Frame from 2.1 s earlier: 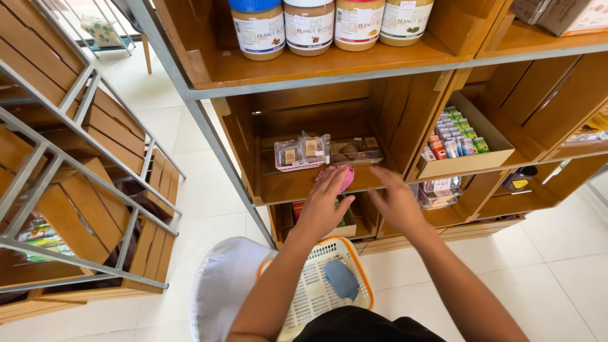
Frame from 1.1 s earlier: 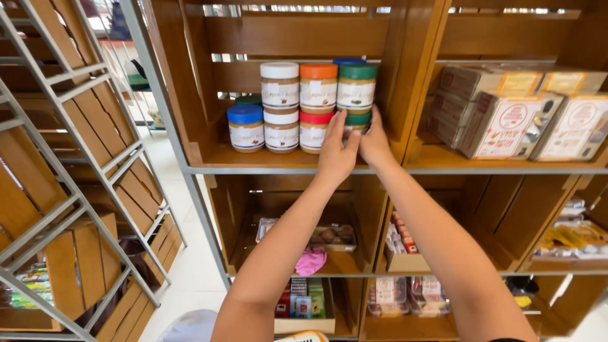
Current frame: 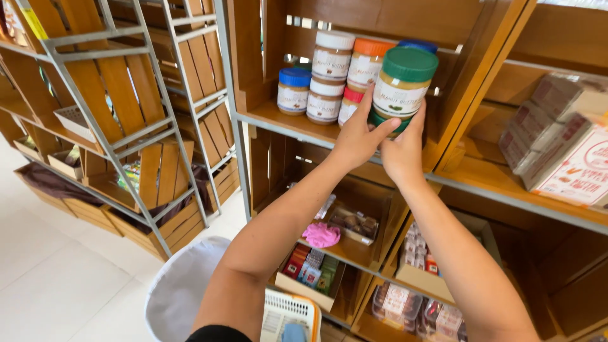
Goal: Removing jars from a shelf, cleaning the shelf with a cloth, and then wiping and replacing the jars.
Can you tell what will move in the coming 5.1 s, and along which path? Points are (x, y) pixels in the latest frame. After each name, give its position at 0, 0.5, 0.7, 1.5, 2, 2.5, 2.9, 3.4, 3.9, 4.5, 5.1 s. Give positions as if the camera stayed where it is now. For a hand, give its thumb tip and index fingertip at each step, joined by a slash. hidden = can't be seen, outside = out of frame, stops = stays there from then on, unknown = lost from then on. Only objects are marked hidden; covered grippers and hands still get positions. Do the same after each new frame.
stack of two green-lidded peanut butter jars: (398, 99) (304, 152) (255, 194) (236, 285) (245, 296) (248, 300) (247, 308) stops
left hand: (397, 123)/(369, 82) (309, 176)/(296, 129) (259, 215)/(256, 169) (234, 303)/(236, 276) (246, 310)/(241, 286) (250, 311)/(245, 289) (237, 320)/(231, 297) (217, 311)/(228, 296) (233, 316)/(250, 299) (312, 328)/(323, 301) (331, 183)/(331, 150)
right hand: (373, 127)/(412, 87) (305, 179)/(336, 140) (261, 216)/(288, 184) (223, 304)/(250, 286) (238, 306)/(255, 294) (242, 307)/(256, 296) (248, 318)/(264, 300) (234, 312)/(250, 294) (262, 319)/(282, 297) (331, 299)/(341, 272) (353, 170)/(380, 142)

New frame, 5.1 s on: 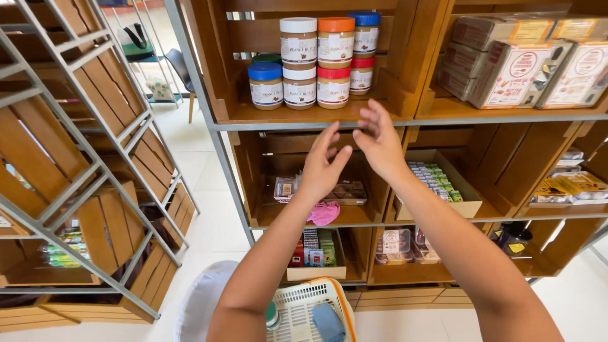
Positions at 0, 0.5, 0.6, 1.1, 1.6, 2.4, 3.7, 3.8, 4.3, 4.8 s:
stack of orange-lidded and red-lidded jars: (334, 65) (331, 59) (331, 60) (340, 57) (345, 61) (356, 162) (276, 332) (269, 333) stops
left hand: (348, 150)/(336, 123) (337, 87)/(326, 74) (336, 86)/(325, 74) (339, 78)/(329, 69) (332, 77)/(323, 68) (340, 183)/(330, 142) outside/(263, 321) outside/(259, 323) stops
right hand: (356, 135)/(369, 104) (334, 91)/(357, 58) (331, 88)/(354, 56) (332, 79)/(351, 57) (333, 77)/(353, 48) (337, 190)/(352, 159) outside/(281, 324) outside/(274, 324) outside/(271, 321) outside/(272, 323)

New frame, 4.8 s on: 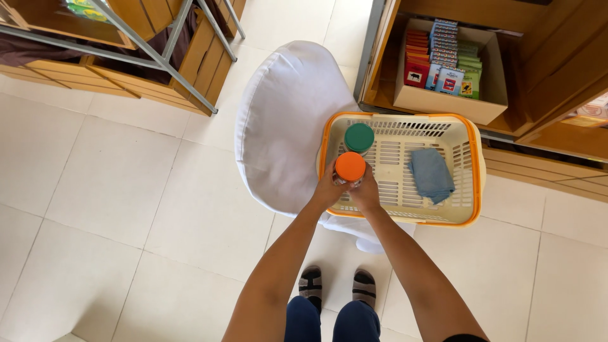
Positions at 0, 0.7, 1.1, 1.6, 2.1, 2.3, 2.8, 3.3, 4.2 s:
left hand: (353, 186)/(339, 156) (441, 248)/(452, 198) unknown
right hand: (342, 183)/(359, 160) (422, 206)/(457, 166) outside unknown

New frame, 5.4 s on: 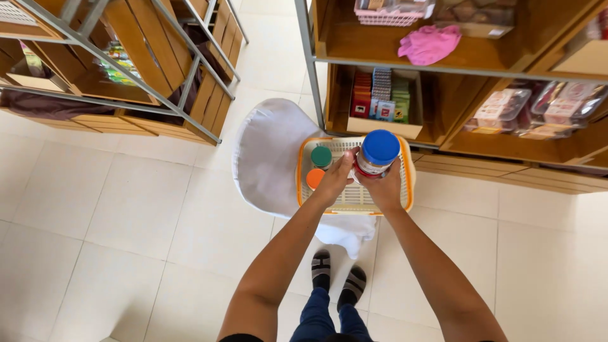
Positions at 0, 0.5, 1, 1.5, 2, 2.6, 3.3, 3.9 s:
stack of blue-lidded and red-lidded jars: (376, 157) (348, 161) (341, 154) stops
left hand: (347, 152)/(357, 148) (334, 152)/(340, 151) (335, 151)/(333, 147) (331, 148)/(340, 151) (385, 160)/(390, 135) outside outside unknown
right hand: (354, 172)/(383, 150) (336, 171)/(357, 154) (332, 159)/(348, 148) (347, 162)/(369, 145) (385, 156)/(413, 122) (559, 132)/(601, 71) unknown

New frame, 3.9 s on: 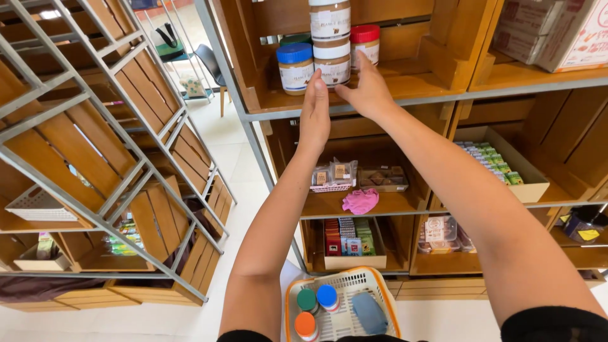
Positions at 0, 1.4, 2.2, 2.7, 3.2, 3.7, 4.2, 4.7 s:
stack of two white-lidded peanut butter jars: (331, 40) (351, 54) (370, 169) (353, 278) (330, 312) (321, 315) (314, 314) (315, 316)
left hand: (318, 84)/(320, 69) (345, 62)/(325, 46) (354, 178)/(346, 156) (341, 295)/(335, 277) (310, 314)/(319, 310) (305, 315)/(311, 312) (302, 320)/(306, 319) (329, 303)/(329, 292)
right hand: (336, 88)/(358, 49) (344, 69)/(352, 38) (359, 194)/(369, 158) (345, 306)/(352, 276) (321, 331)/(333, 306) (311, 327)/(325, 306) (317, 331)/(324, 308) (339, 307)/(339, 298)

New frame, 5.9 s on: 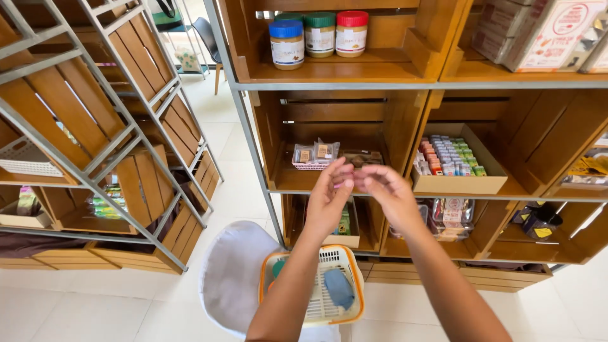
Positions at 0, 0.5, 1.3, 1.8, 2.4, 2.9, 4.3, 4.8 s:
green-lidded peanut butter jar: (320, 35) (320, 35) (327, 26) (336, 37) (343, 1) outside (354, 90) (337, 204)
red-lidded peanut butter jar: (351, 34) (351, 34) (358, 28) (367, 35) (367, 37) (360, 36) (342, 119) (333, 228)
left hand: (351, 184)/(343, 160) (341, 82)/(334, 57) (348, 39)/(327, 6) (351, 43)/(318, 8) (360, 7)/outside outside (352, 118)/(328, 77) (340, 231)/(326, 205)
right hand: (368, 181)/(363, 171) (369, 61)/(374, 39) (357, 30)/(370, 11) (356, 41)/(385, 9) (359, 42)/(370, 21) (352, 35)/(377, 0) (340, 129)/(352, 87) (327, 241)/(338, 206)

